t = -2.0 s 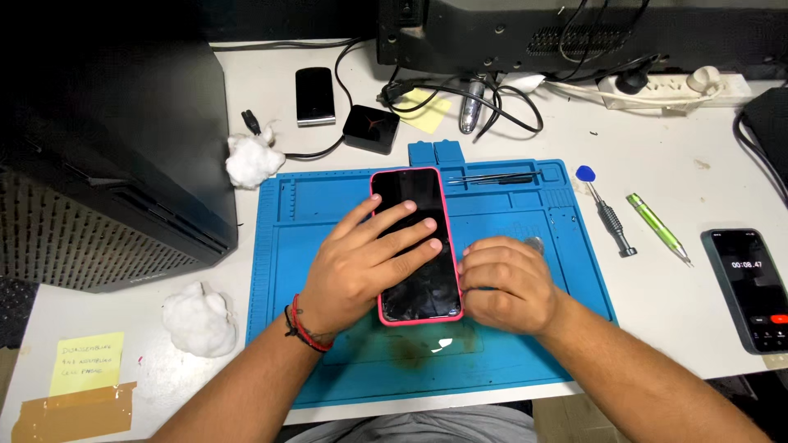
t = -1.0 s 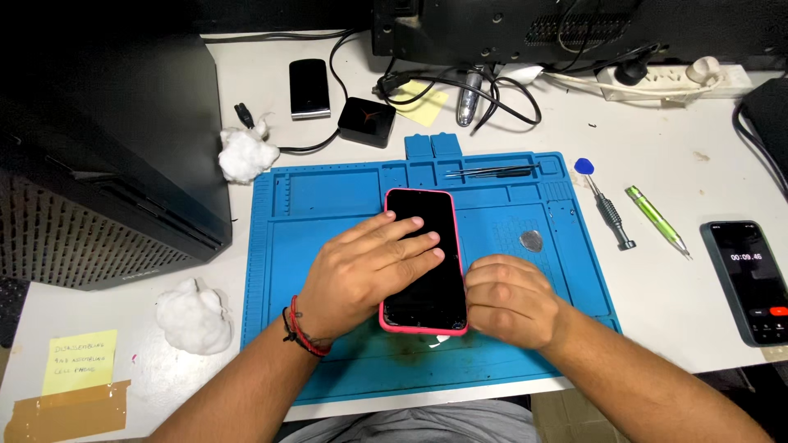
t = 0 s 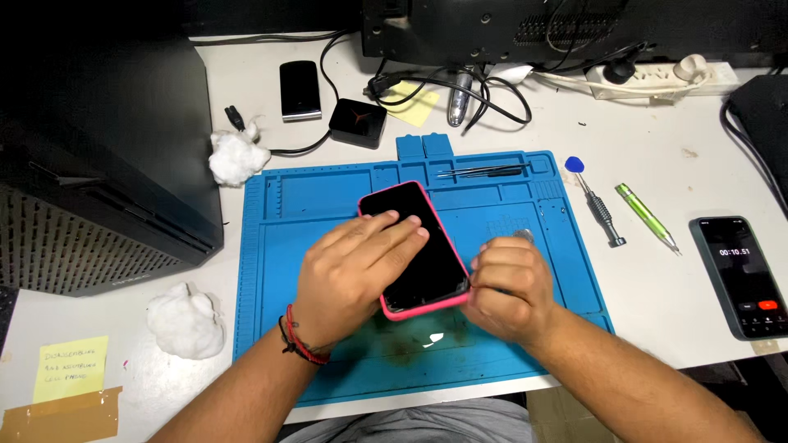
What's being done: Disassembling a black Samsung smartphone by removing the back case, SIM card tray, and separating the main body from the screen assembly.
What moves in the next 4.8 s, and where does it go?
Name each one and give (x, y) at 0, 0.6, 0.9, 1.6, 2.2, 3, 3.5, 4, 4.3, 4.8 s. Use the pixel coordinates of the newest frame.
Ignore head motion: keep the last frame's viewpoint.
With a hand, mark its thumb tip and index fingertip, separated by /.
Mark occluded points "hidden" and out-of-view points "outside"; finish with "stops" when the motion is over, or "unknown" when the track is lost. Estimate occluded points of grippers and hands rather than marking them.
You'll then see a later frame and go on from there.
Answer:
pink phone case: (415, 250) (387, 248) (384, 250) (383, 253) (387, 259) (378, 235) (377, 229) (377, 231) (385, 231) (398, 232)
black Samsung smartphone: (415, 249) (387, 247) (384, 248) (385, 251) (389, 255) (384, 227) (385, 220) (396, 222) (405, 225) (434, 237)
left hand: (414, 257)/(429, 236) (414, 256)/(438, 235) (414, 256)/(434, 233) (409, 255)/(429, 232) (406, 256)/(427, 231) (369, 223)/(307, 166) (394, 272)/(386, 206) (402, 255)/(388, 187) (422, 271)/(389, 179) (416, 277)/(387, 177)
right hand: (459, 282)/(467, 298) (459, 296)/(451, 302) (454, 292)/(449, 295) (453, 275)/(456, 290) (448, 273)/(455, 287) (421, 304)/(425, 217) (419, 302)/(425, 217) (428, 304)/(423, 220) (422, 308)/(419, 217) (443, 299)/(418, 222)

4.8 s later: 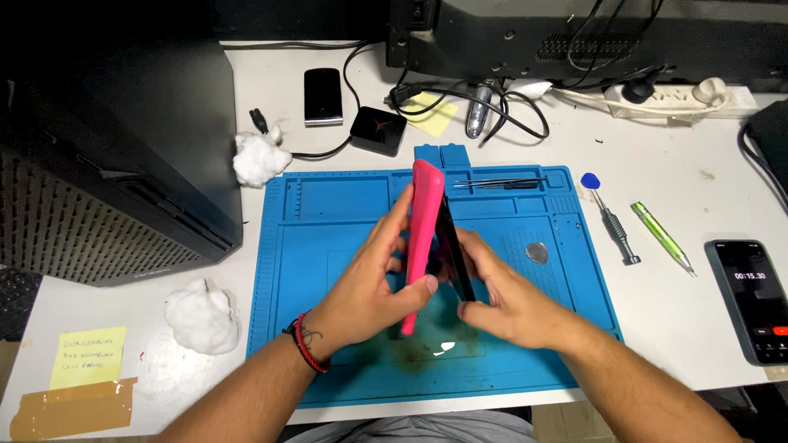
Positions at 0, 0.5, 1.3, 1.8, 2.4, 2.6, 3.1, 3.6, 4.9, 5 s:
pink phone case: (421, 240) (311, 204) (292, 234) stops
black Samsung smartphone: (452, 246) (455, 243) (430, 262) (427, 280) stops
left hand: (435, 285)/(410, 186) (344, 233)/(292, 176) (408, 265)/(396, 243) (391, 263)/(391, 242) (393, 270)/(392, 248) (393, 272)/(391, 251) (392, 251)/(386, 239) (388, 248)/(383, 235) (384, 244)/(377, 231) (383, 244)/(378, 231)
right hand: (458, 308)/(436, 231) (457, 279)/(451, 258) (443, 286)/(437, 264) (445, 309)/(447, 250) (453, 281)/(456, 246) (458, 269)/(457, 244) (544, 236)/(539, 210) (522, 192)/(515, 178) (501, 185)/(504, 189) (499, 185)/(503, 188)

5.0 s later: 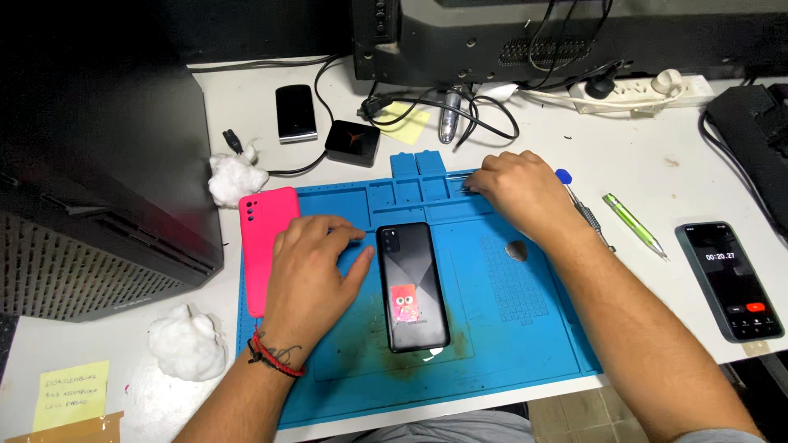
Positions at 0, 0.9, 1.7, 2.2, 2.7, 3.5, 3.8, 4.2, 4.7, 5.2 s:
black Samsung smartphone: (412, 287) (412, 287) (418, 285) (390, 271) (397, 279) (382, 309) (384, 305) (388, 306) (386, 296) (386, 294)
SIM ejector pin: hidden hidden hidden (418, 230) (418, 237) (417, 250) (411, 261) (414, 262) (416, 247) (418, 248)
left hand: (364, 251)/(359, 239) (375, 259)/(369, 246) (404, 289)/(387, 248) (403, 286)/(395, 229) (405, 298)/(404, 215) (375, 244)/(384, 222) (383, 245)/(382, 221) (391, 251)/(380, 223) (381, 247)/(362, 225) (384, 252)/(361, 232)
right hand: (475, 185)/(479, 188) (467, 199)/(472, 196) (438, 222)/(435, 225) (424, 233)/(425, 235) (428, 224)/(429, 227) (420, 244)/(421, 241) (418, 257)/(421, 261) (421, 256)/(427, 264) (427, 242)/(425, 247) (422, 239)/(428, 261)

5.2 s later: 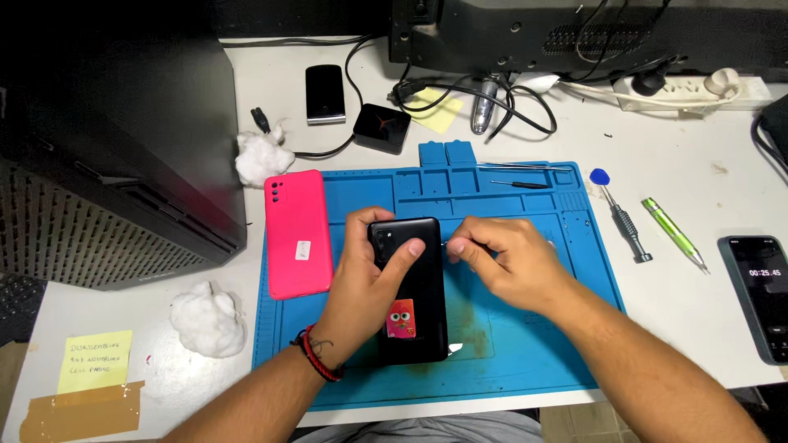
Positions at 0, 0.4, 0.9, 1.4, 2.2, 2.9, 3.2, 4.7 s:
black Samsung smartphone: (409, 289) (410, 287) (407, 290) (415, 289) (427, 293) (423, 290) (421, 290) (426, 301)
SIM ejector pin: (446, 244) (461, 232) (479, 219) (496, 207) stops
black SIM card tray: hidden hidden hidden hidden hidden (458, 235) (463, 217) (364, 203)
left hand: (411, 246)/(388, 224) (410, 240)/(389, 221) (391, 240)/(390, 225) (396, 238)/(394, 223) (421, 249)/(412, 224) (413, 246)/(407, 223) (404, 249)/(394, 223) (408, 256)/(398, 228)
right hand: (451, 235)/(455, 258) (449, 232)/(450, 259) (502, 195)/(497, 191) (476, 213)/(473, 214) (457, 244)/(464, 248) (471, 237)/(461, 237) (479, 220)/(473, 217) (492, 177)/(483, 165)

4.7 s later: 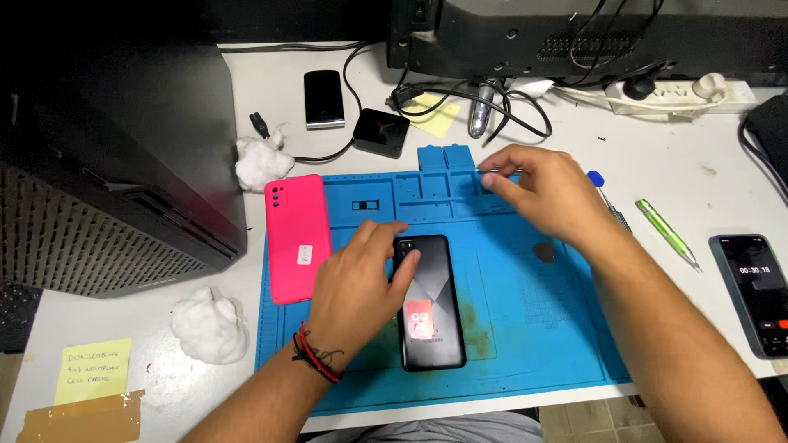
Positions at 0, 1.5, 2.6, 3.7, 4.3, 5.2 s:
black Samsung smartphone: (428, 302) (428, 302) (430, 297) (426, 317) (415, 312) (442, 227)
left hand: (411, 257)/(401, 229) (385, 289)/(399, 241) (415, 307)/(411, 235) (409, 385)/(454, 295) (416, 310)/(427, 307) (438, 236)/(378, 183)
right hand: (492, 178)/(483, 166) (481, 262)/(481, 278) (462, 251)/(449, 247) (457, 255)/(449, 263) (457, 274)/(468, 286) (471, 254)/(500, 272)

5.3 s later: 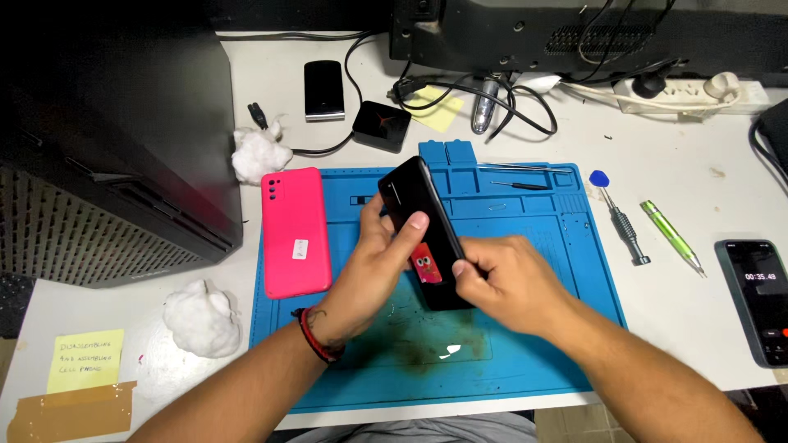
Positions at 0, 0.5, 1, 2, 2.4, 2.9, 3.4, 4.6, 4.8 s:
black Samsung smartphone: (426, 234) (413, 271) (421, 278) stops
thin metal opening pick: hidden hidden (464, 233) (460, 243) (454, 249) (450, 245) (456, 236) (450, 240) (445, 253)
left hand: (429, 219)/(387, 192) (410, 218)/(414, 214) (422, 227)/(416, 199) (434, 238)/(418, 207) (433, 232)/(411, 196) (441, 234)/(424, 200) (437, 232)/(426, 202) (426, 226)/(420, 195) (419, 221)/(416, 195)
right hand: (455, 265)/(484, 284) (469, 248)/(450, 233) (470, 223)/(464, 250) (461, 226)/(463, 262) (456, 232)/(456, 267) (457, 227)/(458, 265) (465, 220)/(462, 256) (457, 223)/(455, 263) (452, 235)/(451, 270)

